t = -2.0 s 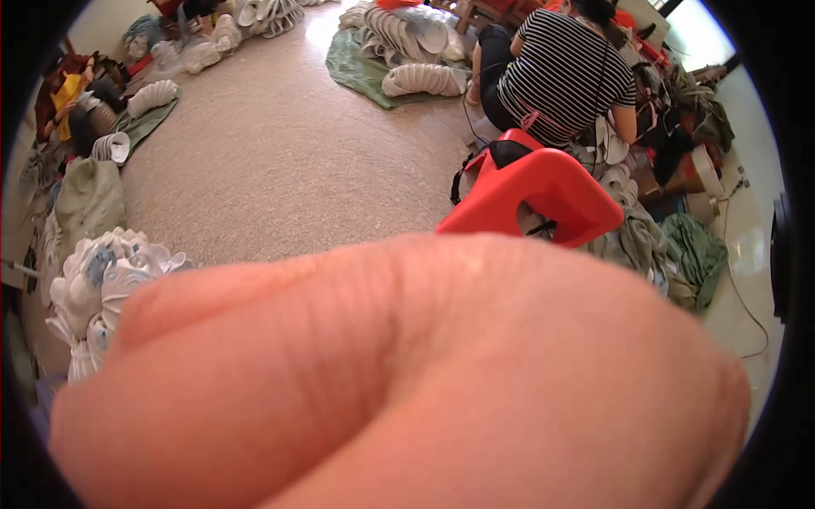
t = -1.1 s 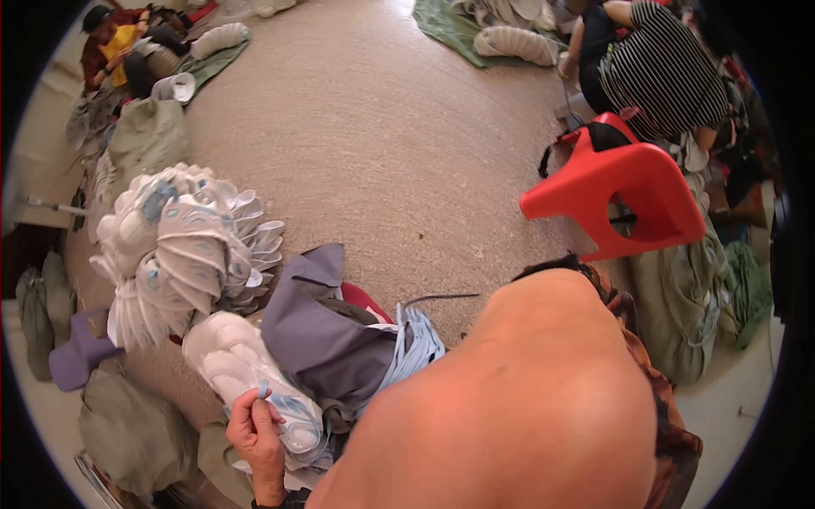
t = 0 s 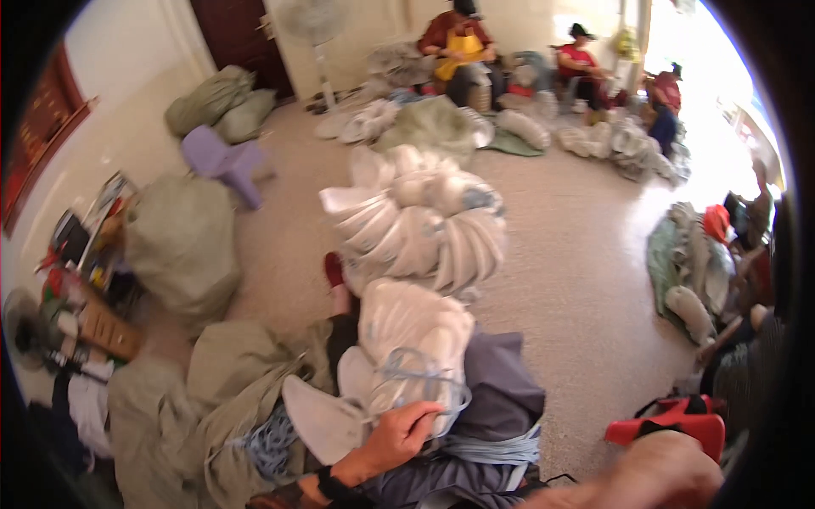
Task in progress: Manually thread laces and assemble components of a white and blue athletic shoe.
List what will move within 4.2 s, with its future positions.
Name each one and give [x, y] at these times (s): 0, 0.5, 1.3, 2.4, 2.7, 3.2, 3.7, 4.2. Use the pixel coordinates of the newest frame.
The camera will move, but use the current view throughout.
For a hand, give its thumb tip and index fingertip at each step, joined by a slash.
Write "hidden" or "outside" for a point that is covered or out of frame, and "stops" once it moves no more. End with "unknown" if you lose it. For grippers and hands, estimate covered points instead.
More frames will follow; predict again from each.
light blue shoelace: [423, 380] [425, 379] [438, 364] [448, 390] [440, 388] [473, 403] [480, 404] [450, 395]
left hand: [427, 417]/[437, 410] [426, 416]/[433, 410] [429, 360]/[434, 356] [439, 370]/[445, 362] [439, 411]/[447, 404] [462, 433]/[467, 430] [442, 443]/[445, 441] [455, 431]/[454, 425]

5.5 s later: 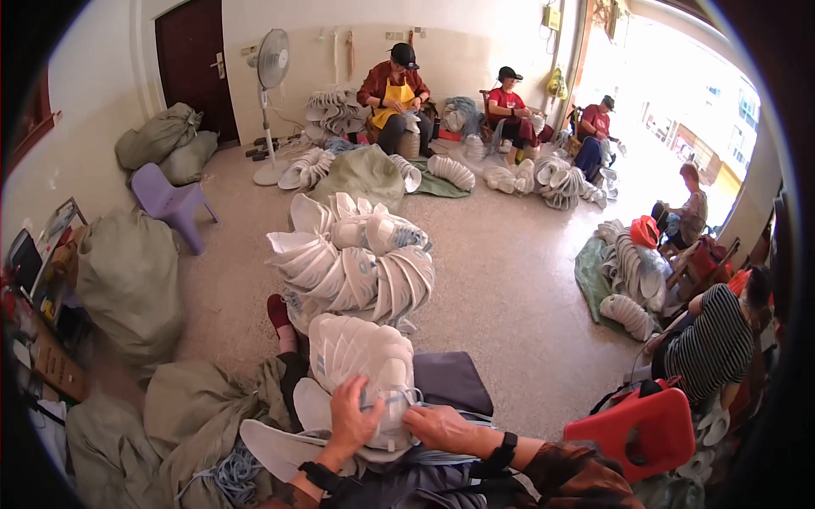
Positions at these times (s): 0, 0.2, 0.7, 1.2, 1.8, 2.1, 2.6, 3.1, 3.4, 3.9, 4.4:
light blue shoelace: [400, 400] [396, 396] [411, 408] [408, 399] [383, 408] [388, 412] [388, 412] [392, 410] [385, 412] [392, 405] [379, 390]
left hand: [380, 400]/[364, 378] [378, 397]/[366, 375] [383, 410]/[381, 399] [380, 419]/[379, 412] [388, 389]/[380, 364] [392, 391]/[393, 374] [389, 389]/[393, 375] [390, 384]/[393, 372] [388, 381]/[390, 367] [373, 406]/[376, 395] [364, 379]/[371, 380]
right hand: [405, 429]/[406, 422] [405, 420]/[402, 414] [429, 412]/[426, 413] [430, 400]/[430, 402] [405, 403]/[405, 406] [409, 406]/[410, 408] [406, 408]/[405, 413] [407, 405]/[409, 406] [403, 395]/[405, 393] [368, 359]/[374, 358] [391, 395]/[389, 388]

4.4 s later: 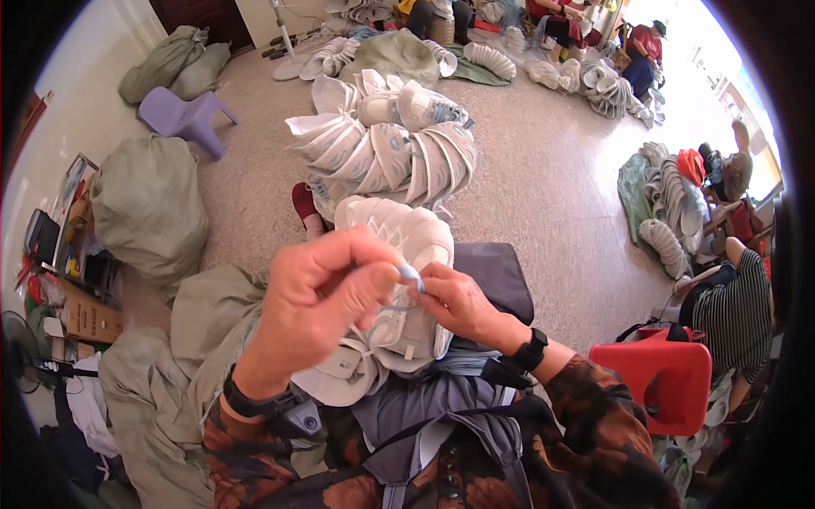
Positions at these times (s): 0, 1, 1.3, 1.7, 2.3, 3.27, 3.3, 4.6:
light blue shoelace: [407, 286] [453, 288] [454, 286] [457, 281] [454, 281] [447, 274] [446, 276] [478, 281]
left hand: [389, 274]/[398, 274] [410, 283]/[409, 283] [408, 277]/[406, 270] [406, 274]/[402, 269] [409, 277]/[406, 274] [383, 284]/[389, 269] [380, 285]/[387, 270] [393, 285]/[395, 280]
right hand: [422, 292]/[419, 283] [542, 285]/[541, 274] [512, 292]/[509, 284] [433, 323]/[423, 302] [431, 328]/[427, 320] [417, 321]/[408, 309] [416, 322]/[406, 311] [400, 294]/[406, 284]

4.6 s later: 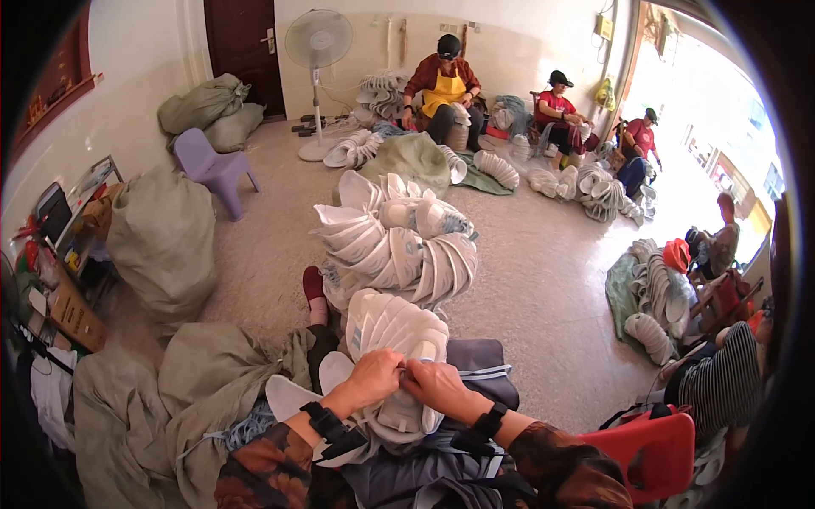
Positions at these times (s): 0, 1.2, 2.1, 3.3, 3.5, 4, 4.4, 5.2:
light blue shoelace: [474, 373] [452, 379] [411, 379] [437, 377] [421, 379] [475, 378] [491, 379] [439, 389]
left hand: [399, 370]/[401, 367] [406, 410]/[405, 399] [397, 399]/[398, 395] [403, 399]/[406, 393] [413, 397]/[405, 374] [427, 397]/[404, 355] [431, 399]/[413, 353] [455, 432]/[449, 430]
right hand: [404, 378]/[410, 371] [494, 369]/[487, 364] [429, 379]/[426, 373] [417, 408]/[412, 396] [435, 385]/[431, 377] [590, 342]/[583, 337] [657, 332]/[647, 326] [454, 377]/[456, 376]

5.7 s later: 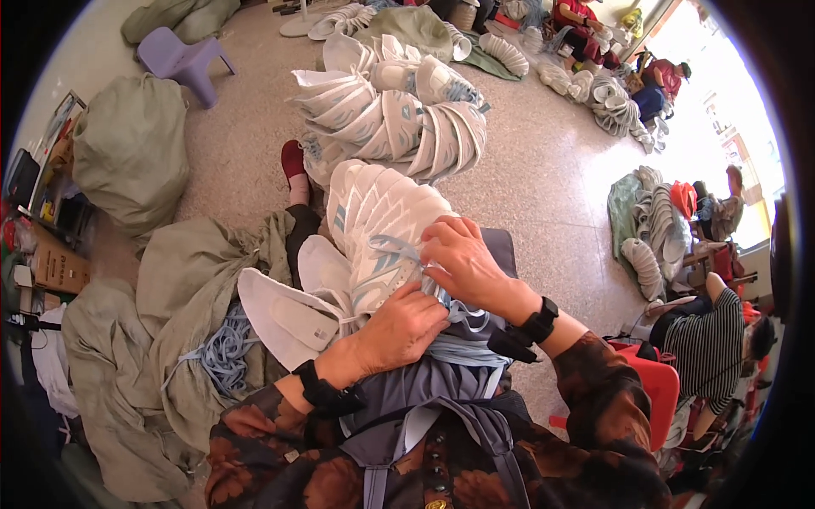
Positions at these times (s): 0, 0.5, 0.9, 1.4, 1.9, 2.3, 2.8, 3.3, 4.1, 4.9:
light blue shoelace: [414, 261] [419, 263] [425, 269] [442, 275] [449, 277] [458, 349] [436, 280] [441, 299] [428, 334] [428, 321]
nested stack of white and blue shoe uppers: [388, 237] [388, 237] [388, 237] [388, 237] [388, 237] [392, 246] [406, 240] [406, 240] [394, 239] [396, 238]
left hand: [443, 325]/[438, 322] [437, 314]/[427, 312] [434, 315]/[429, 315] [414, 286]/[421, 299] [442, 305]/[441, 313] [463, 474]/[461, 485] [459, 356]/[446, 351] [454, 350]/[436, 347] [440, 420]/[431, 441] [444, 405]/[433, 420]
right hand: [434, 268]/[430, 258] [392, 216]/[394, 211] [453, 270]/[458, 262] [510, 276]/[502, 283] [492, 252]/[487, 249] [430, 237]/[442, 216] [468, 359]/[447, 337] [491, 287]/[487, 279] [434, 232]/[446, 215] [442, 272]/[448, 267]

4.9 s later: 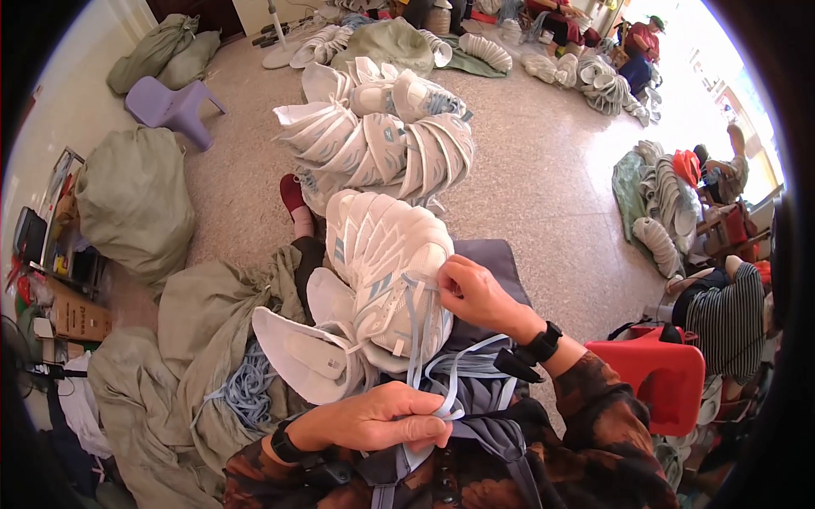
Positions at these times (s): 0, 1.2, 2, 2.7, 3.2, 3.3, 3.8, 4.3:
light blue shoelace: [423, 350] [415, 386] [420, 332] [424, 323] [421, 318] [417, 320] [450, 342] [421, 338]
left hand: [443, 430]/[437, 443] [412, 486]/[420, 490] [412, 347]/[403, 343] [400, 331]/[402, 319] [394, 326]/[398, 323] [391, 326]/[395, 331] [439, 372]/[425, 378] [412, 378]/[428, 393]
right hand: [443, 293]/[448, 287] [430, 344]/[436, 286] [406, 268]/[409, 265] [418, 261]/[422, 262] [438, 274]/[444, 268] [440, 276]/[446, 266] [513, 303]/[498, 304] [407, 240]/[424, 225]

